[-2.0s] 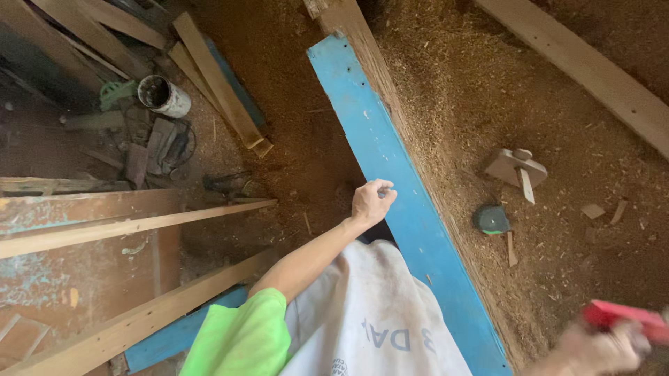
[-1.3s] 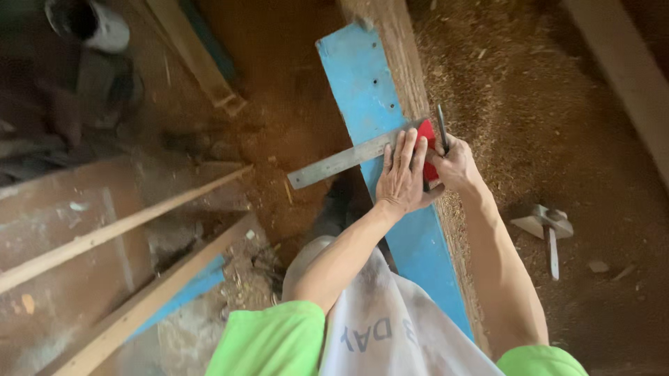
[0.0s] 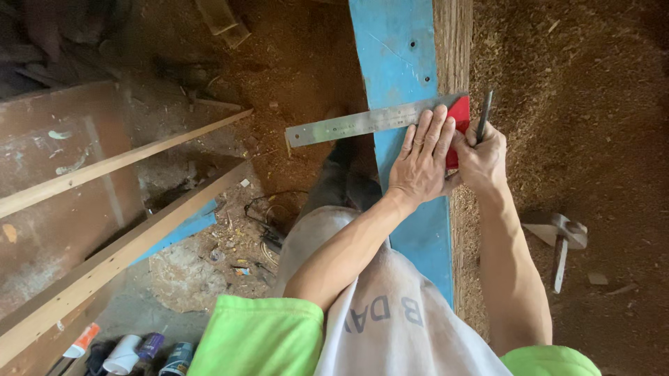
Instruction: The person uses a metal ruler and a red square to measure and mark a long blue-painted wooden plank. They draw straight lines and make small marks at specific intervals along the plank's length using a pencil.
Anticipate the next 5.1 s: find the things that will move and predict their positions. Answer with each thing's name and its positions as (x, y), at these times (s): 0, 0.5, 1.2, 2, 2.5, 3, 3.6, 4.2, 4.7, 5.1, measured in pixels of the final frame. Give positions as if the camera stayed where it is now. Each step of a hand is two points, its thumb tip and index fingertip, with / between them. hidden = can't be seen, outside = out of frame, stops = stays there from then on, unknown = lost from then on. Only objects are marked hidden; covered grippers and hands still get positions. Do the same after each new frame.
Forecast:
metal try square with red handle: (393, 118) (391, 119) (393, 119) (379, 120) (380, 120) (385, 120) (384, 118) (383, 119) (398, 120) (519, 204)
black pencil: (484, 117) (478, 118) (473, 119) (433, 112) (404, 102) (470, 92) (429, 93) (427, 90) (512, 129) (554, 283)
left hand: (464, 173)/(445, 118) (466, 182)/(439, 121) (463, 174)/(439, 118) (460, 179)/(442, 126) (454, 182)/(449, 135) (469, 167)/(441, 116) (463, 176)/(442, 129) (463, 176)/(443, 131) (462, 180)/(443, 128) (420, 190)/(384, 157)
right hand: (456, 132)/(473, 145) (452, 140)/(473, 146) (451, 141)/(473, 145) (414, 114)/(409, 108) (389, 109)/(390, 101) (464, 89)/(464, 87) (418, 94)/(412, 98) (418, 95)/(413, 101) (473, 138)/(487, 149) (521, 260)/(532, 280)

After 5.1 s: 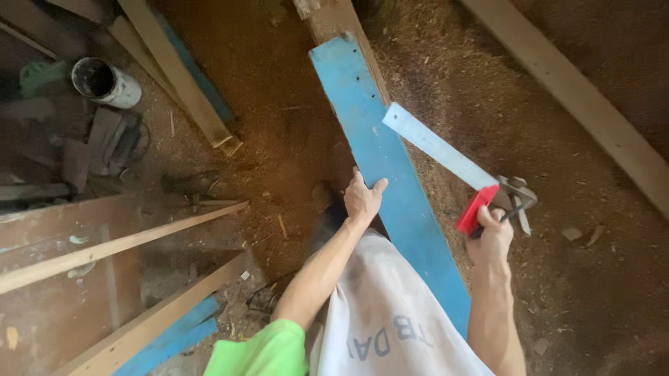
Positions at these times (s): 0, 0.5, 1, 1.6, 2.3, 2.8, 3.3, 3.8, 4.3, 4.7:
metal try square with red handle: (456, 163) (340, 194) (281, 198) (148, 169) (176, 142) (208, 147) (179, 145) (220, 190) (223, 162) (401, 110)
black pencil: (511, 213) (396, 260) (349, 165) (229, 117) (231, 103) (213, 83) (194, 63) (150, 47) (367, 238) (405, 262)
short blue board with bare wood ends: (199, 73) (199, 73) (199, 73) (199, 73) (199, 73) (199, 73) (156, 56) (188, 126) (254, 109) (421, 129)
left hand: (385, 180)/(352, 166) (351, 190)/(354, 190) (271, 205)/(281, 204) (155, 182)/(141, 165) (184, 143)/(174, 157) (213, 146)/(213, 156) (186, 139)/(192, 147) (207, 137)/(226, 140) (236, 132)/(252, 127) (391, 142)/(379, 124)
right hand: (480, 208)/(495, 218) (376, 255)/(388, 260) (316, 165)/(331, 175) (198, 129)/(216, 134) (217, 113)/(229, 116) (230, 124)/(240, 120) (189, 75)/(197, 74) (147, 79)/(153, 73) (332, 243)/(349, 255) (387, 240)/(383, 264)

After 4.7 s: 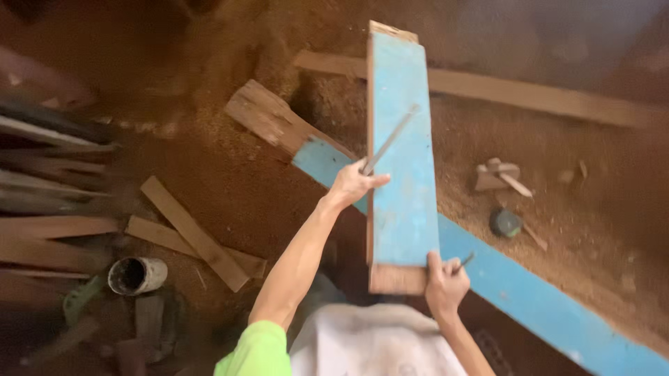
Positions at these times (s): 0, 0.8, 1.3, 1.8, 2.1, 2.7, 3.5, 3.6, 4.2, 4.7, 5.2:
metal try square with red handle: (380, 153) (378, 203) (386, 213) (385, 215) (383, 214) (384, 215) (380, 213) stops
black pencil: (461, 264) (453, 224) (457, 226) (455, 227) (455, 228) (455, 228) (463, 224) (459, 226) (404, 210) (400, 206) (398, 206)
short blue board with bare wood ends: (402, 157) (409, 157) (406, 176) stops
left hand: (388, 176)/(371, 171) (370, 212)/(370, 193) (380, 220)/(381, 201) (369, 207)/(368, 203) (367, 205)/(369, 197) stops
right hand: (434, 254)/(445, 277) (431, 218)/(434, 224) (436, 224)/(437, 223) (435, 223)/(436, 222) (435, 225)/(435, 224) (435, 225)/(435, 225) (450, 222)/(443, 222) (452, 216)/(439, 219) (386, 209)/(387, 204) stops

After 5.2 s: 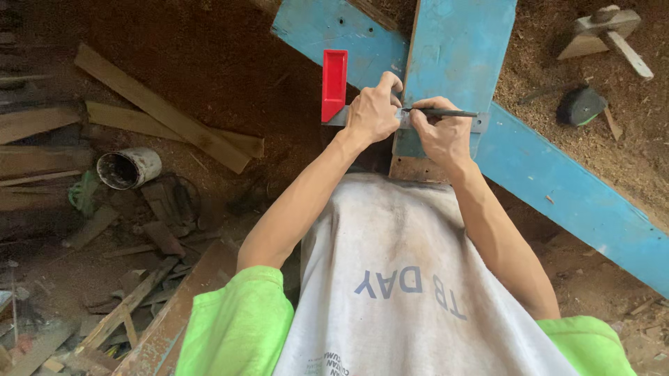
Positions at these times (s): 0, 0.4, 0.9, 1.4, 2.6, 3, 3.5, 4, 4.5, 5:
metal try square with red handle: (405, 119) (405, 117) (406, 118) (405, 118) (412, 119) (414, 120) (412, 123) (389, 154) (338, 159) (341, 129)
black pencil: (440, 112) (440, 111) (444, 109) (440, 110) (541, 145) (532, 119) (529, 97) (544, 10) outside (568, 63)
short blue board with bare wood ends: (458, 54) (457, 55) (458, 58) (460, 59) (459, 37) (462, 28) (470, 8) outside outside outside
left hand: (392, 108)/(395, 86) (392, 108)/(396, 85) (391, 110)/(396, 86) (391, 111)/(396, 87) (389, 107)/(395, 87) (391, 107)/(395, 88) (385, 116)/(387, 95) (367, 169)/(357, 157) (324, 177)/(314, 164) (321, 131)/(315, 117)
right hand: (414, 112)/(416, 108) (414, 110)/(416, 108) (416, 109)/(417, 107) (415, 111)/(417, 108) (534, 140)/(513, 142) (516, 123)/(494, 129) (509, 96)/(504, 103) (492, 24)/(504, 25) (515, 21)/(556, 24) outside

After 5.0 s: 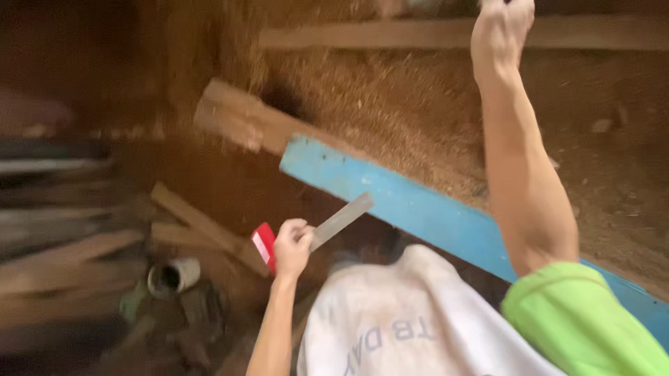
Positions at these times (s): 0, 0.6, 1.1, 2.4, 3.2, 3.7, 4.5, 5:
metal try square with red handle: (324, 232) (387, 214) (350, 186) (346, 179) stops
black pencil: (473, 172) (481, 214) (444, 208) (450, 230) (429, 221) (427, 221) (425, 220) (430, 210)
left hand: (308, 235)/(304, 225) (376, 204)/(381, 194) (327, 166)/(318, 158) (323, 162)/(312, 150) stops
right hand: outside/(500, 8) (450, 218)/(464, 224) (414, 201)/(425, 213) (444, 221)/(429, 219) (413, 205)/(416, 204) (413, 205)/(416, 204) (413, 203)/(414, 203) (414, 198)/(415, 199)

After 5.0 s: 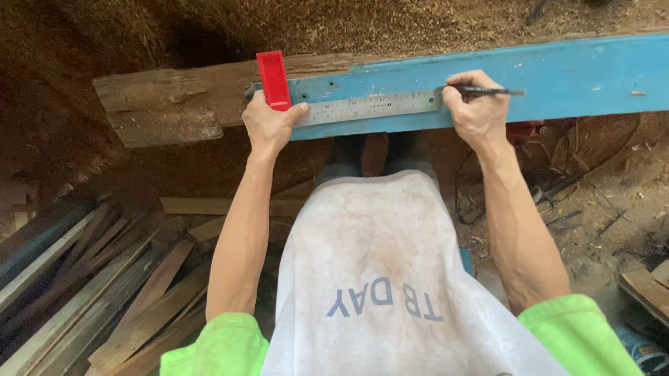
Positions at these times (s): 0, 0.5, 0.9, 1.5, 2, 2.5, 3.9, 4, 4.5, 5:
metal try square with red handle: (345, 110) (345, 111) (346, 111) (347, 111) (282, 121) (276, 122) (274, 123) (274, 122) (314, 100) (513, 79)
black pencil: (481, 91) (482, 85) (482, 85) (492, 89) (436, 107) (404, 115) (396, 116) (405, 108) (489, 68) outside
left hand: (305, 108)/(280, 102) (306, 110)/(282, 102) (306, 109)/(282, 103) (304, 110)/(281, 101) (246, 120)/(222, 112) (240, 120)/(215, 113) (239, 121)/(211, 114) (237, 122)/(211, 114) (272, 137)/(274, 143) (457, 139)/(470, 153)
right hand: (450, 87)/(452, 86) (447, 86)/(449, 86) (449, 85)/(449, 86) (457, 80)/(458, 79) (404, 101)/(407, 99) (373, 111)/(378, 106) (370, 108)/(372, 105) (380, 101)/(382, 101) (459, 90)/(459, 97) (553, 15)/(544, 27)

